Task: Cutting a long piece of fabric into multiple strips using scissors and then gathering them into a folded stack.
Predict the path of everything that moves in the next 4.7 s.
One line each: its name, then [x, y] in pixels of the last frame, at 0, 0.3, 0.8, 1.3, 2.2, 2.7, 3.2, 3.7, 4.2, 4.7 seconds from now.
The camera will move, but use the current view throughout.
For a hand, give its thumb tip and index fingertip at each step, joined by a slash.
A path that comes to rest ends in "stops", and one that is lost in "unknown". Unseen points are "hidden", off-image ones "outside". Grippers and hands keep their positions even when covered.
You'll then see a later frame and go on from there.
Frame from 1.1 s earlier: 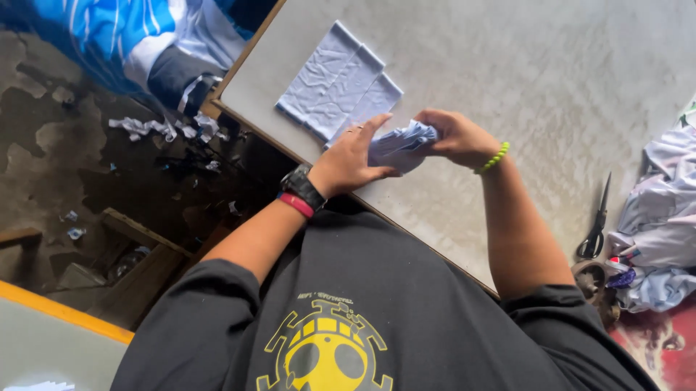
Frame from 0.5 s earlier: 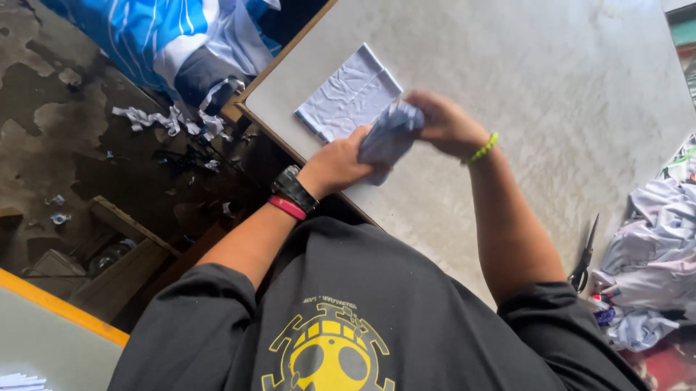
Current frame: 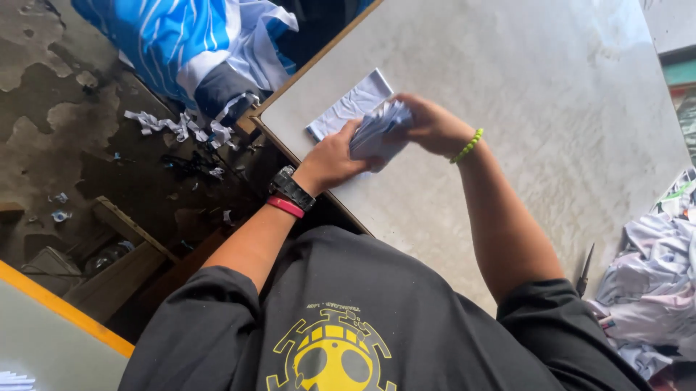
stack of folded white fabric strips: [380, 133] [355, 105] [393, 171] [451, 284] [509, 334] [515, 322] [512, 311] [515, 319] [520, 325] [513, 317]
left hand: [378, 164]/[368, 117] [337, 128]/[322, 111] [415, 187]/[398, 174] [466, 306]/[443, 279] [516, 360]/[492, 321] [524, 349]/[510, 309] [508, 328]/[495, 303] [514, 341]/[505, 310] [525, 350]/[517, 313] [505, 330]/[499, 298]
right hand: [390, 140]/[382, 112] [375, 97]/[384, 76] [403, 159]/[390, 113] [525, 278]/[548, 237] [563, 315]/[578, 323] [558, 303]/[568, 304] [565, 293]/[562, 273] [557, 292]/[549, 274] [562, 297]/[555, 278] [552, 299]/[560, 300]

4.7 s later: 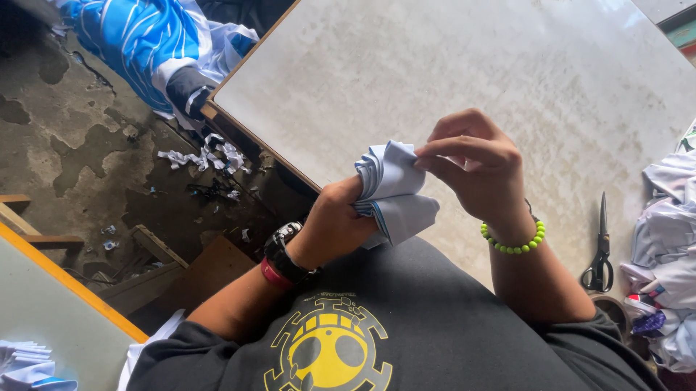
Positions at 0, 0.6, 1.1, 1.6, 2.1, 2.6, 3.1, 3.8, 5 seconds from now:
right hand: [415, 158]/[418, 154] [412, 149]/[413, 139] [414, 153]/[405, 143] [406, 148]/[404, 139] [411, 153]/[398, 154] [448, 167]/[431, 170] [415, 174]/[418, 156] [431, 186]/[426, 181] [418, 180]/[414, 184]

